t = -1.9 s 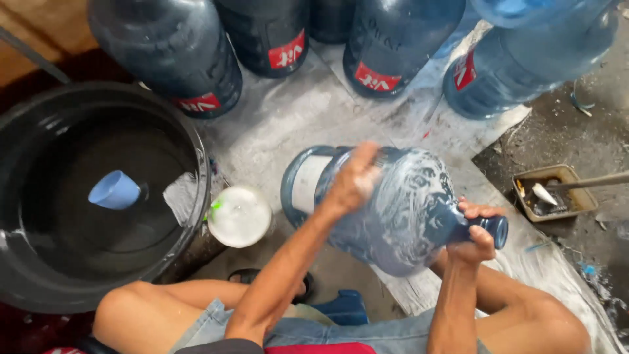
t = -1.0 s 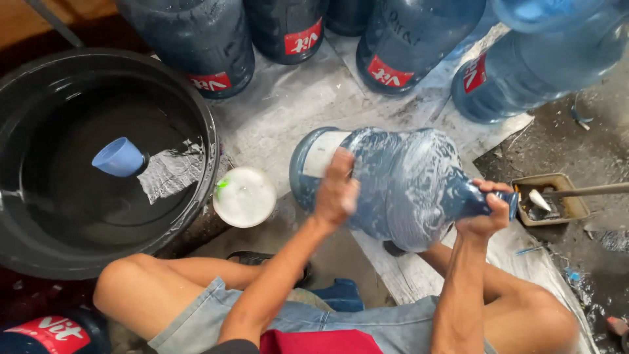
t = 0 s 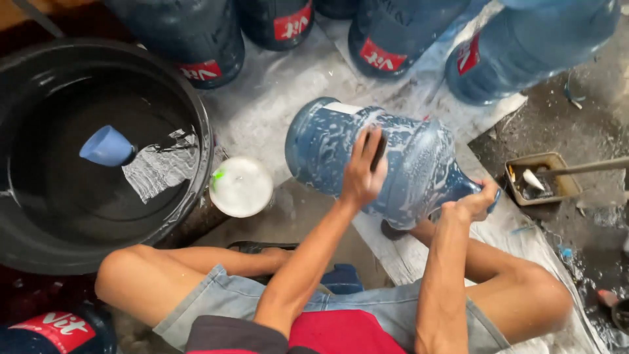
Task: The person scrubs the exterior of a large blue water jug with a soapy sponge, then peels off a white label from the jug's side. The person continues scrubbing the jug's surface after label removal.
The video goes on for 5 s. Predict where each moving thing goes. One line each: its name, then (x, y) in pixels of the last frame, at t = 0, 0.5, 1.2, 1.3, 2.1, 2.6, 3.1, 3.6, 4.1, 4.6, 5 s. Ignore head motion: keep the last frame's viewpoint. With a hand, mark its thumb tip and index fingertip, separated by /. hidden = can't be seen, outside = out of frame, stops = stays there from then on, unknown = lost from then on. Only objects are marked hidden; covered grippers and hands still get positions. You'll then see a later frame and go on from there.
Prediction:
large blue water jug: (381, 163) (374, 162) (385, 171) (387, 170) (379, 175) (379, 174) (377, 179) (377, 175) (376, 161) stops
small dark scrubber: (377, 153) (387, 166) (361, 174) (354, 147) (312, 155) (245, 179) (387, 112) (395, 122) (359, 115) (335, 137) (333, 154)
left hand: (384, 159)/(380, 131) (393, 172)/(396, 147) (365, 176)/(363, 152) (362, 155)/(352, 127) (318, 170)/(304, 136) (251, 182)/(247, 176) (387, 123)/(390, 102) (396, 135)/(400, 115) (362, 137)/(361, 117) (341, 144)/(336, 121) (340, 152)/(334, 132)
right hand: (483, 182)/(471, 187) (478, 185)/(465, 192) (488, 180)/(491, 179) (482, 192)/(497, 178) (478, 205)/(483, 196) (485, 189)/(487, 187) (481, 191)/(481, 191) (480, 184)/(482, 185) (481, 176)/(476, 179) (479, 177)/(470, 175) (474, 183)/(469, 189)

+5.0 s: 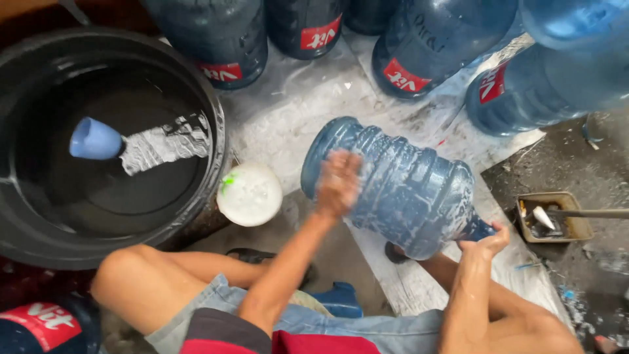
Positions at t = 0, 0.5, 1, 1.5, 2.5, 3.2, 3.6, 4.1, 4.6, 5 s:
large blue water jug: (395, 188) (396, 195) (406, 185) (409, 186) (407, 177) (408, 181) (403, 181) (400, 187) (400, 182) (404, 177)
small dark scrubber: (352, 174) (343, 175) (361, 179) (373, 140) (352, 157) (344, 148) (327, 157) (341, 126) (345, 121) (351, 122)
left hand: (359, 173)/(356, 153) (356, 178)/(354, 155) (368, 192)/(368, 168) (377, 152)/(380, 138) (358, 172)/(356, 149) (358, 164)/(342, 128) (354, 167)/(320, 137) (348, 137)/(342, 115) (352, 133)/(348, 107) (353, 138)/(353, 110)
right hand: (494, 220)/(488, 226) (500, 220)/(494, 225) (474, 181)/(498, 174) (407, 177)/(414, 161) (402, 156)/(404, 144) (487, 193)/(496, 194) (467, 192)/(468, 206) (381, 165)/(383, 152) (385, 151)/(383, 143) (388, 148)/(388, 142)

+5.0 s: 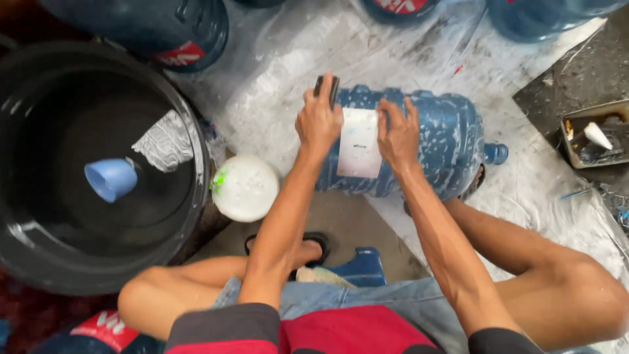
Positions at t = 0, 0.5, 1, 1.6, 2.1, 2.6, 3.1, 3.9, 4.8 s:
large blue water jug: (405, 144) (402, 144) (401, 142) (400, 146) (400, 145) (399, 141) (398, 142) (397, 141) (392, 145)
small dark scrubber: (331, 91) (322, 141) (322, 110) stops
left hand: (338, 109)/(330, 76) (338, 148)/(316, 116) (336, 130)/(317, 89) (337, 129)/(315, 88) stops
right hand: (382, 111)/(380, 104) (382, 107)/(379, 101) (339, 150)/(352, 125) (340, 152)/(346, 130) (341, 152)/(344, 146) (341, 144)/(342, 146) (345, 143)/(346, 145) (341, 144)/(343, 145) (342, 148)/(347, 142)

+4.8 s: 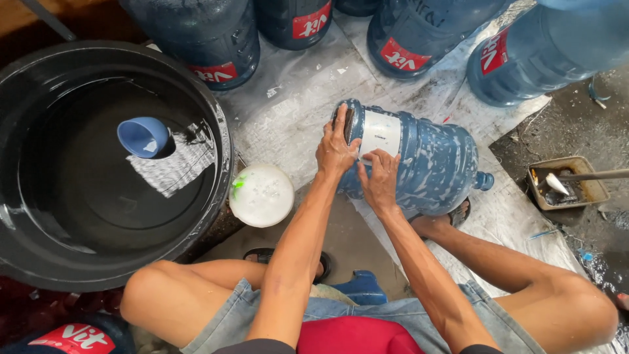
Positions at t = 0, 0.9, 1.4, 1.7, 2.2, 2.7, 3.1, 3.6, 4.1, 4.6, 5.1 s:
large blue water jug: (407, 162) (409, 164) (409, 162) (410, 160) (412, 165) (416, 170) stops
small dark scrubber: (347, 124) (346, 126) (348, 132) (348, 130) (349, 136) (351, 142) (352, 142) (357, 132) stops
white paper label: (380, 136) (380, 135) (381, 139) (381, 139) (380, 141) (386, 148) (386, 144) (383, 146) (551, 114) (348, 210) (348, 210)
left hand: (360, 142)/(344, 105) (359, 145)/(343, 107) (361, 150)/(346, 113) (361, 151)/(346, 112) (360, 155)/(346, 115) (362, 163)/(349, 121) (364, 165)/(350, 123) (369, 164)/(356, 113) stops
right hand: (360, 164)/(365, 158) (359, 165)/(364, 165) (372, 162)/(375, 165) (364, 167)/(383, 167) (362, 166)/(373, 169) (383, 167)/(389, 179) (378, 168)/(386, 163) (369, 162)/(384, 169) (544, 125)/(529, 129) (382, 188)/(395, 180) (430, 190)/(429, 176)

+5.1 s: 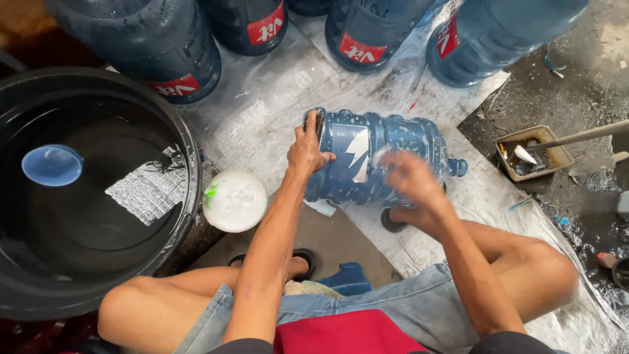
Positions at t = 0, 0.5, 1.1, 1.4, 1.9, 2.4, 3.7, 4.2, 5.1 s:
small dark scrubber: (317, 127) (318, 127) (317, 127) (317, 122) (317, 120) (318, 139) (320, 152) stops
white paper label: (320, 206) (320, 206) (320, 206) (320, 206) (316, 215) (355, 252) stops
left hand: (334, 160)/(314, 112) (335, 159)/(313, 111) (334, 159)/(313, 111) (337, 152)/(312, 106) (335, 148)/(310, 102) (337, 165)/(313, 117) (339, 177)/(314, 133) stops
right hand: (392, 176)/(390, 164) (354, 186)/(360, 183) (398, 157)/(399, 159) (347, 223)/(341, 220) (335, 228)/(334, 227) (364, 191)/(367, 191) (374, 147)/(370, 143) (373, 144)/(369, 140) (358, 120)/(358, 124)

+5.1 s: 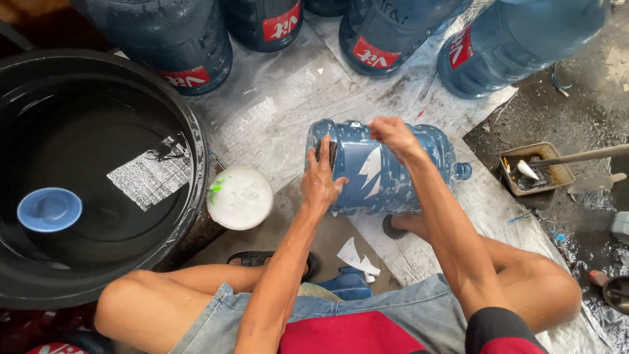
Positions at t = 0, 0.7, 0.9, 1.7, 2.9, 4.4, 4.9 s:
right hand: (370, 125)/(370, 129) (384, 149)/(382, 146) (383, 149)/(381, 149) (381, 150)/(381, 149) (377, 153)/(378, 151) (387, 168)/(384, 164) (390, 160)/(384, 156)

